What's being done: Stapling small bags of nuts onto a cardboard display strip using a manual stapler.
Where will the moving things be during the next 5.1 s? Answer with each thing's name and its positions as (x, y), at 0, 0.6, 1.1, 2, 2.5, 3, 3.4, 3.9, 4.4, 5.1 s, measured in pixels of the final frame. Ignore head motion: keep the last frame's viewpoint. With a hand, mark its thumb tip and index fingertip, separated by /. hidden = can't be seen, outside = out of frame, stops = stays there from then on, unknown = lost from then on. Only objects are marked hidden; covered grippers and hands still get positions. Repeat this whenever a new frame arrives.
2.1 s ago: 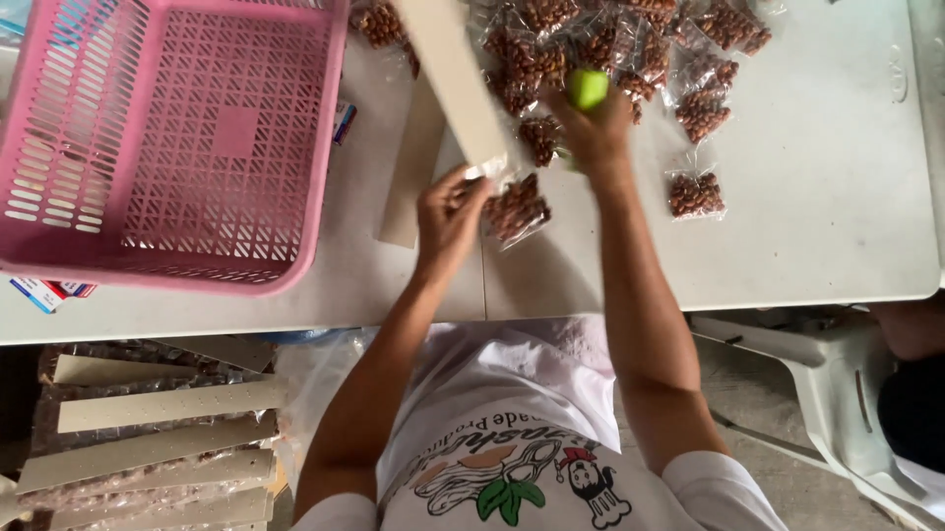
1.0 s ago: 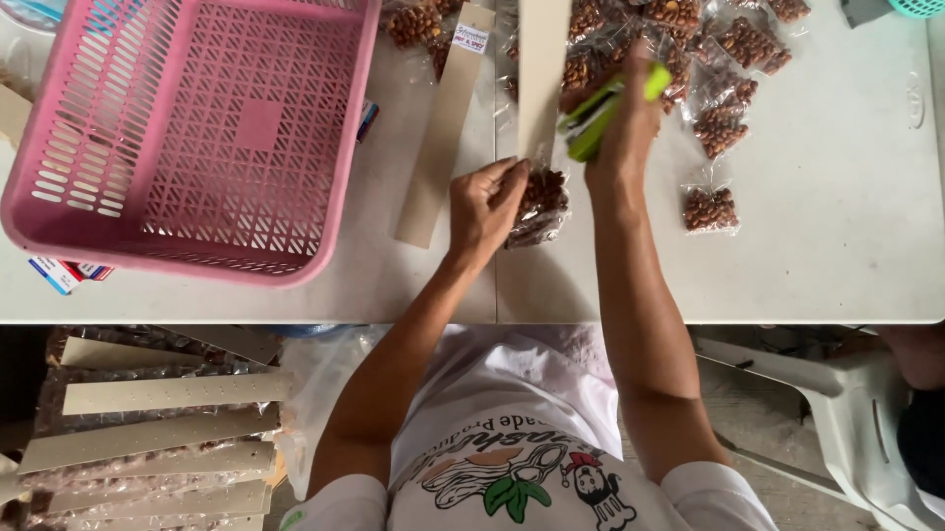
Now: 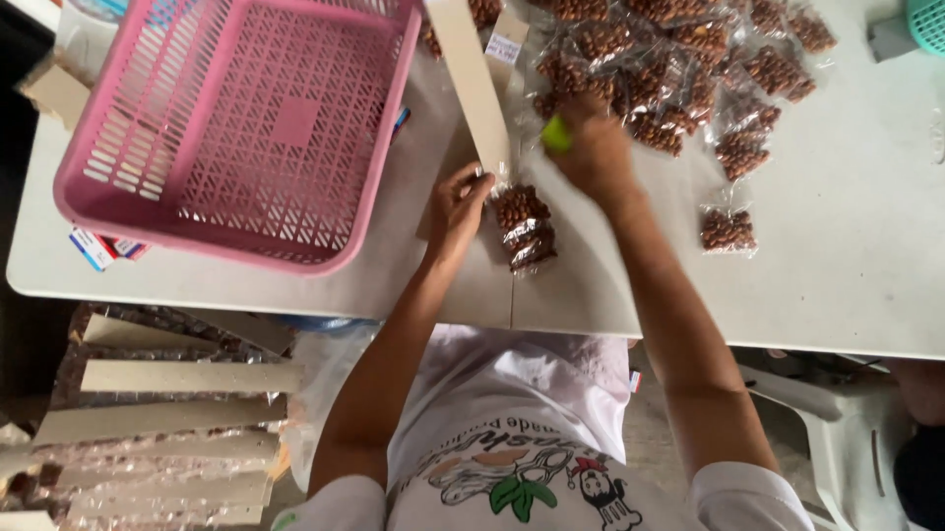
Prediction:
lime green stapler: (558, 134) (568, 150) (576, 126) (702, 115) (592, 154) (603, 129) (655, 99) (587, 212) (643, 180) (595, 118)
cardboard strip with nut bags stapled on: (484, 125) (503, 123) (545, 125) (521, 124) (524, 136) (570, 137) (530, 135) (536, 134) (538, 141) (560, 153)
small clear bag of nuts: (552, 106) (523, 195) (544, 207) (540, 211) hidden hidden hidden hidden hidden hidden
small clear bag of nuts: hidden hidden hidden (660, 125) (537, 198) (563, 206) (545, 206) hidden hidden hidden
small clear bag of nuts: hidden hidden hidden hidden hidden hidden (630, 102) (534, 177) (545, 193) (567, 197)
left hand: (491, 177)/(490, 163) (492, 177)/(503, 168) (528, 181)/(535, 194) (514, 172)/(511, 163) (522, 169)/(528, 173) (552, 182)/(558, 183) (527, 178)/(530, 190) (510, 160)/(525, 161) (532, 156)/(530, 183) (548, 166)/(563, 164)
right hand: (547, 139)/(559, 111) (537, 157)/(543, 155) (588, 66)/(571, 102) (670, 113)/(683, 109) (546, 166)/(561, 153) (621, 66)/(599, 116) (618, 112)/(658, 92) (564, 208)/(562, 187) (594, 189)/(612, 167) (606, 59)/(575, 100)

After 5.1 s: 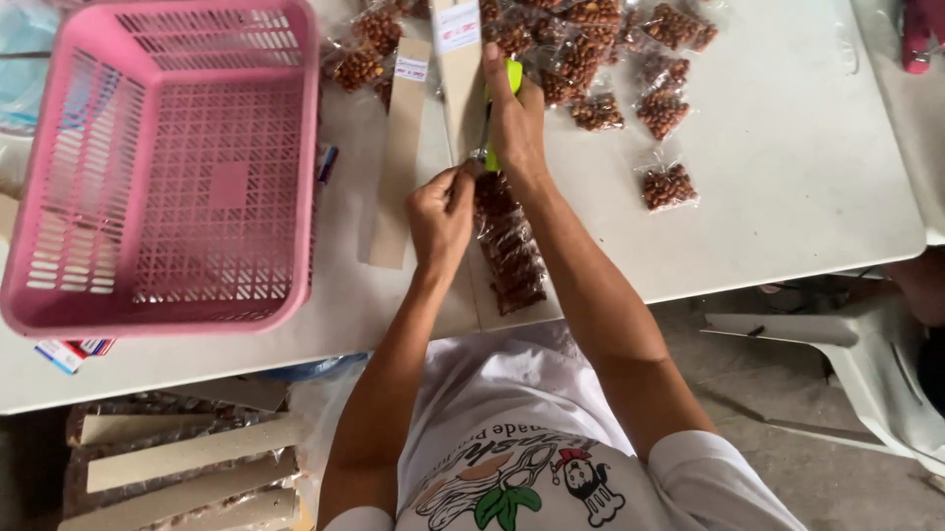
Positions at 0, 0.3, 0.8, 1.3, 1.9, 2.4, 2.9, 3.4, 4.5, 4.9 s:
lime green stapler: (499, 115) (616, 118) (527, 168) (526, 110) (667, 139) (529, 151) (536, 91) (543, 96) (558, 73) (511, 81)
cardboard strip with nut bags stapled on: (475, 155) (473, 186) (469, 167) (500, 164) (467, 182) (488, 182) (507, 178) (504, 192) (503, 202) (508, 209)
small clear bag of nuts: (667, 186) (667, 186) (667, 186) (667, 186) (659, 185) (471, 175) (499, 173) (508, 177) (495, 205) hidden
small clear bag of nuts: (661, 114) (661, 114) (661, 114) (661, 114) (661, 114) (661, 114) (661, 114) (661, 114) (494, 176) (498, 184)
small clear bag of nuts: (596, 112) (590, 126) (474, 192) (509, 190) (483, 197) hidden hidden hidden hidden hidden
small clear bag of nuts: (495, 195) (487, 212) hidden hidden hidden hidden hidden hidden hidden hidden
left hand: (467, 170)/(482, 164) (457, 182)/(466, 196) (454, 167)/(459, 182) (484, 174)/(489, 163) (455, 174)/(460, 185) (443, 157)/(458, 163) (487, 156)/(494, 158) (482, 160)/(485, 151) (466, 150)/(478, 162) (475, 159)/(486, 152)
right hand: (489, 59)/(478, 102) (589, 136)/(625, 121) (492, 202)/(504, 183) (532, 46)/(511, 83) (658, 153)/(673, 140) (494, 175)/(505, 170) (545, 30)/(519, 63) (521, 54)/(513, 64) (561, 13)/(541, 48) (497, 30)/(488, 67)

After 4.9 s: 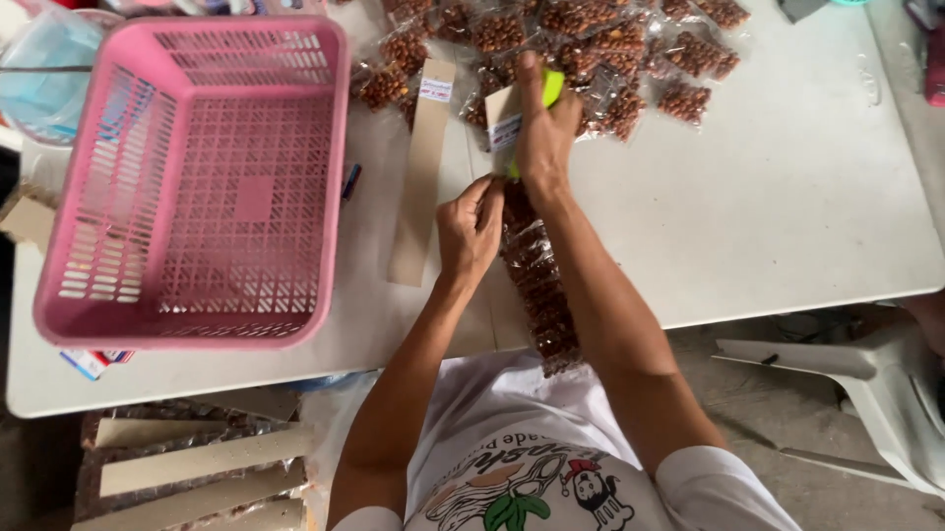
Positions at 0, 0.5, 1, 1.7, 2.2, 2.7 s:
lime green stapler: (537, 112) (638, 108) (545, 163) (522, 121) (714, 151) (593, 152)
cardboard strip with nut bags stapled on: (527, 233) (518, 245) (523, 240) (531, 254) (304, 131) (193, 199)
small clear bag of nuts: (623, 112) (617, 135) (504, 197) (515, 213) hidden hidden
left hand: (498, 186)/(508, 179) (470, 186)/(479, 193) (482, 169)/(487, 175) (494, 194)/(504, 199) (133, 170)/(129, 130) (427, 250)/(389, 205)
right hand: (527, 65)/(514, 97) (629, 133)/(639, 95) (512, 184)/(525, 181) (509, 68)/(516, 104) (751, 90)/(718, 101) (555, 160)/(570, 151)

